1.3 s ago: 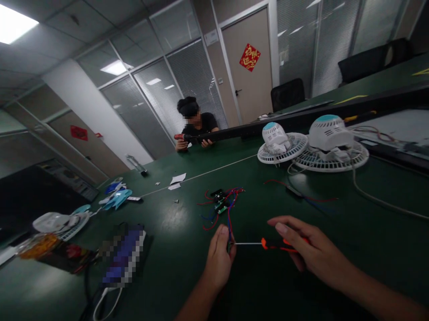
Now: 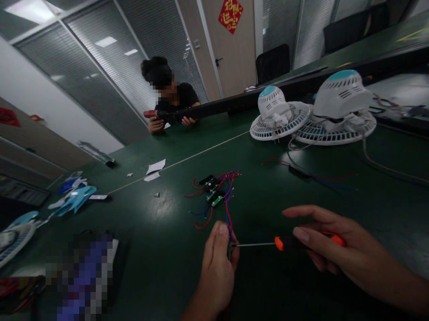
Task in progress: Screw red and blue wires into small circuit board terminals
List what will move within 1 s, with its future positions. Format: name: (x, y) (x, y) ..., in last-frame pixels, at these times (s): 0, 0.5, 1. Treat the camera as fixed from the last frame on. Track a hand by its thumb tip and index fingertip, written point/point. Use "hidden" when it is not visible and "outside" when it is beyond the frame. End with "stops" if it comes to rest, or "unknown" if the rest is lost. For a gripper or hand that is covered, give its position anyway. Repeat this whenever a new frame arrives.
right hand: (296, 228)/(284, 218) (298, 231)/(286, 215) (300, 235)/(291, 218)

